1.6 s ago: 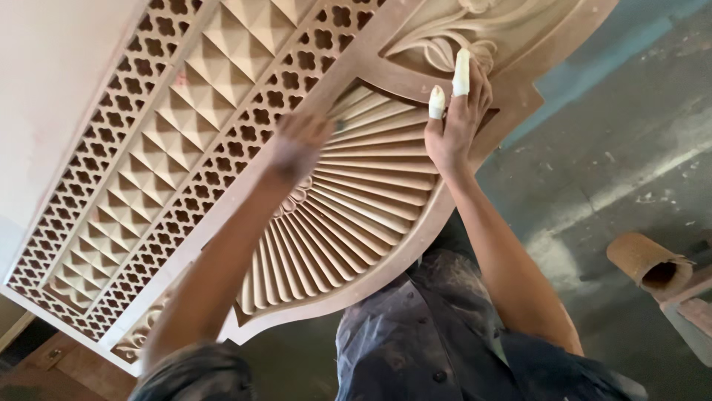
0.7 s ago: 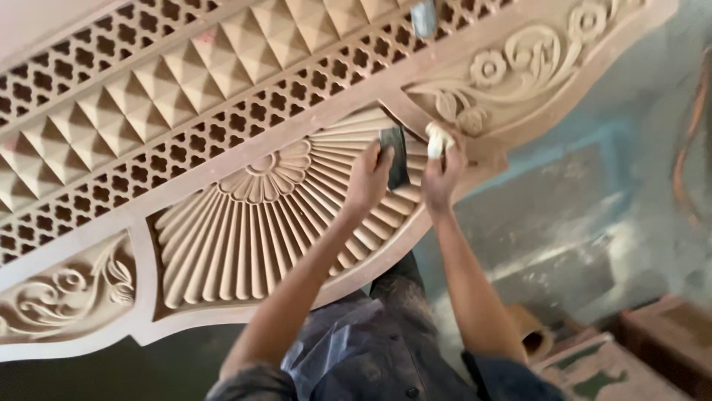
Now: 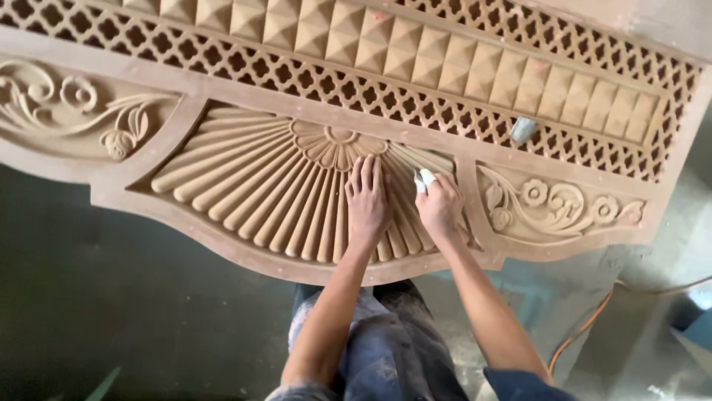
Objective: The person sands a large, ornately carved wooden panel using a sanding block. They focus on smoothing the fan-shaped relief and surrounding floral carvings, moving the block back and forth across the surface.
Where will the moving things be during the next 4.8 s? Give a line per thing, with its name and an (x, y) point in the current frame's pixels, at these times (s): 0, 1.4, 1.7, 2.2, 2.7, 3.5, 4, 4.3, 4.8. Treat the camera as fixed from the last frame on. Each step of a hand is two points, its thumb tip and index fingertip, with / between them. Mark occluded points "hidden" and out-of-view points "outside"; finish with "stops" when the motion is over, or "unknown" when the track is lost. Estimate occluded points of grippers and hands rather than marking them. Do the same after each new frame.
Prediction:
dark grey folded sandpaper: (419, 178) hidden (401, 171) (397, 147) (390, 144) (409, 157) (443, 160) (447, 187) (449, 193)
left hand: (385, 187)/(375, 159) (385, 191)/(379, 158) (379, 186)/(376, 156) (382, 177)/(374, 154) (384, 176)/(377, 156) (380, 179)/(380, 160) (390, 186)/(390, 168) (398, 187)/(396, 167) (400, 184)/(394, 164)
right hand: (417, 178)/(419, 170) (413, 155)/(406, 149) (403, 198)/(401, 170) (403, 180)/(410, 155) (403, 186)/(397, 154) (413, 183)/(439, 154) (418, 207)/(439, 188) (416, 222)/(449, 199) (423, 221)/(454, 200)

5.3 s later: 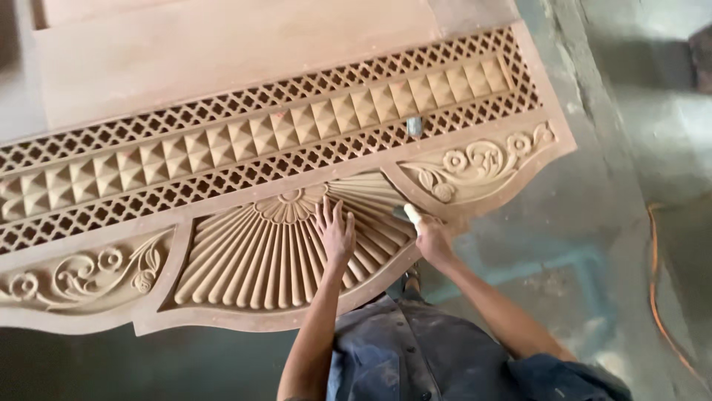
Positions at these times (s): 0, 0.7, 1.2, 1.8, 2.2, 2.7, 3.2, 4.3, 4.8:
dark grey folded sandpaper: (400, 213) (410, 206) (432, 206) (379, 199) (346, 191) (335, 183) (383, 191) (396, 202) (375, 205)
left hand: (351, 211)/(340, 198) (400, 204)/(396, 202) (425, 215)/(424, 219) (348, 206)/(342, 207) (346, 205)/(340, 203) (346, 207)/(342, 205) (346, 209)/(345, 205) (361, 221)/(353, 218) (361, 218)/(349, 213)
right hand: (421, 226)/(410, 205) (428, 215)/(422, 189) (432, 202)/(429, 198) (397, 202)/(393, 198) (369, 196)/(360, 190) (350, 186)/(346, 182) (382, 190)/(378, 183) (399, 206)/(398, 201) (382, 211)/(377, 206)

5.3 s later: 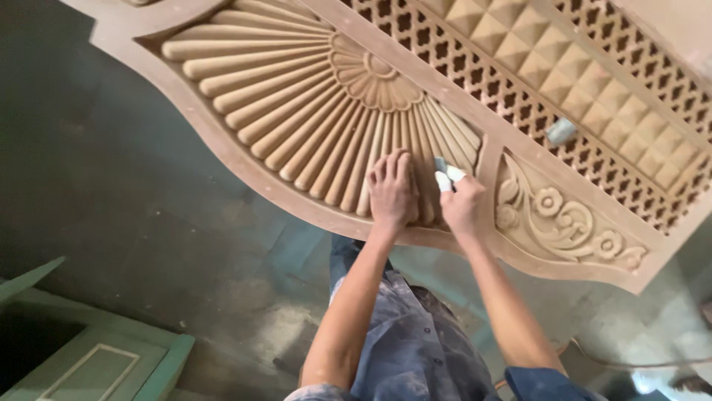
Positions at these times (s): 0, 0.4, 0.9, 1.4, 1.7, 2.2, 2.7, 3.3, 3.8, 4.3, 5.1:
dark grey folded sandpaper: (441, 166) (431, 140) (421, 120) (432, 161) (412, 106) (416, 118) (410, 103) (430, 169) (438, 196) (443, 205) (415, 137)
left hand: (410, 176)/(406, 153) (408, 164)/(406, 137) (406, 150)/(398, 123) (407, 150)/(399, 121) (403, 150)/(398, 123) (404, 154)/(399, 127) (403, 149)/(398, 125) (396, 142)/(394, 127) (406, 138)/(409, 121) (409, 157)/(425, 132) (407, 133)/(424, 108)
right hand: (443, 181)/(446, 175) (438, 162)/(438, 153) (428, 146)/(429, 136) (438, 159)/(438, 145) (423, 129)/(423, 117) (428, 141)/(428, 126) (420, 129)/(421, 118) (434, 193)/(440, 170) (435, 212)/(445, 192) (429, 221)/(447, 210) (417, 161)/(422, 154)

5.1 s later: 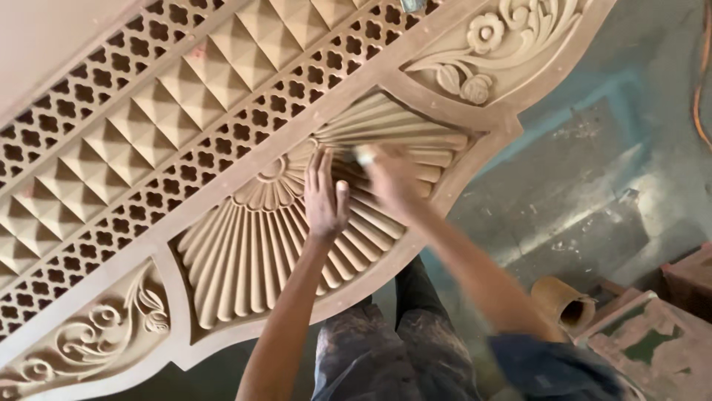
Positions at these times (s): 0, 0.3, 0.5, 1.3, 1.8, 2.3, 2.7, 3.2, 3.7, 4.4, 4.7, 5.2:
dark grey folded sandpaper: (352, 157) (353, 144) (368, 140) (362, 139) (397, 140) (409, 141) (431, 139) (444, 145) (475, 141) (454, 148) (445, 150) (421, 132)
left hand: (341, 181)/(325, 149) (338, 180)/(313, 150) (334, 181)/(306, 152) (337, 172)/(309, 144) (387, 147)/(384, 111) (414, 143)/(411, 129) (429, 145)/(427, 135) (442, 144)/(437, 141) (454, 147)/(461, 136) (432, 155)/(458, 137) (439, 180)/(463, 151) (432, 178)/(450, 147)
right hand: (375, 163)/(370, 156) (378, 149)/(373, 141) (383, 148)/(380, 139) (371, 147)/(375, 129) (443, 153)/(500, 132) (458, 153)/(503, 145) (466, 159)/(502, 152) (467, 157)/(500, 152) (468, 157)/(501, 150) (461, 159)/(496, 152) (460, 158)/(490, 150) (469, 159)/(489, 149)

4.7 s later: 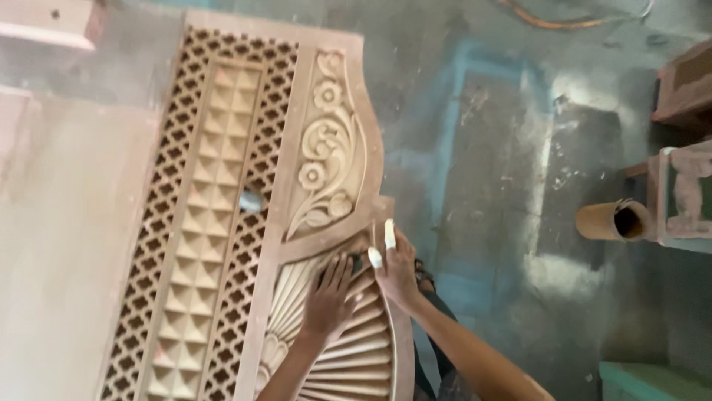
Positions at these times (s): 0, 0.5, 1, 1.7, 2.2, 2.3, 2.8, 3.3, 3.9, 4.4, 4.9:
dark grey folded sandpaper: (356, 263) (333, 264) (353, 262) (353, 258) (353, 260) (353, 260) (344, 265) (335, 270) hidden hidden hidden
left hand: (372, 284)/(367, 253) (369, 285)/(361, 254) (370, 285)/(361, 251) (368, 281)/(361, 249) (364, 281)/(361, 249) (357, 280)/(360, 252) (356, 277)/(366, 250) (330, 289)/(344, 264) (350, 267)/(356, 242) (324, 288)/(334, 267) (317, 303)/(324, 283)

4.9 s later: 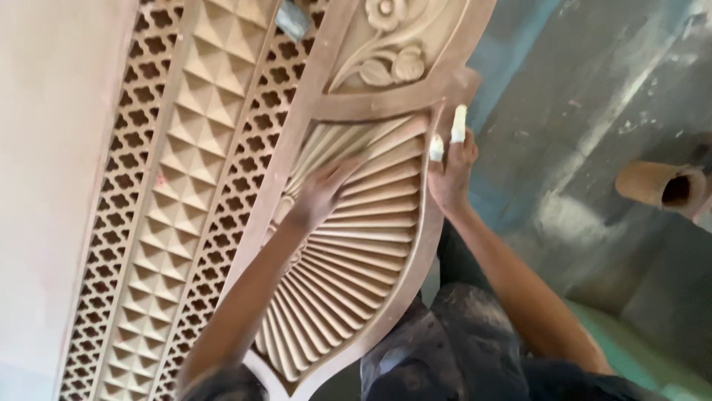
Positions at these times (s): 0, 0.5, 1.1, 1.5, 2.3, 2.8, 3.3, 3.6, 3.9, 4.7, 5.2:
left hand: (348, 179)/(365, 159) (346, 174)/(373, 160) (416, 149)/(431, 119) (421, 177)/(430, 133) (415, 161)/(427, 126) (401, 178)/(414, 136) (378, 179)/(392, 145) (384, 183)/(389, 144) (363, 179)/(340, 149) (382, 154)/(346, 146) (389, 163)/(356, 146)
right hand: (435, 145)/(458, 118) (434, 141)/(454, 117) (438, 142)/(457, 118) (438, 145)/(457, 121) (437, 144)/(454, 121) (435, 150)/(455, 124) (439, 143)/(458, 116) (435, 144)/(455, 118) (434, 144)/(453, 116) (438, 144)/(458, 112) (451, 154)/(463, 118)

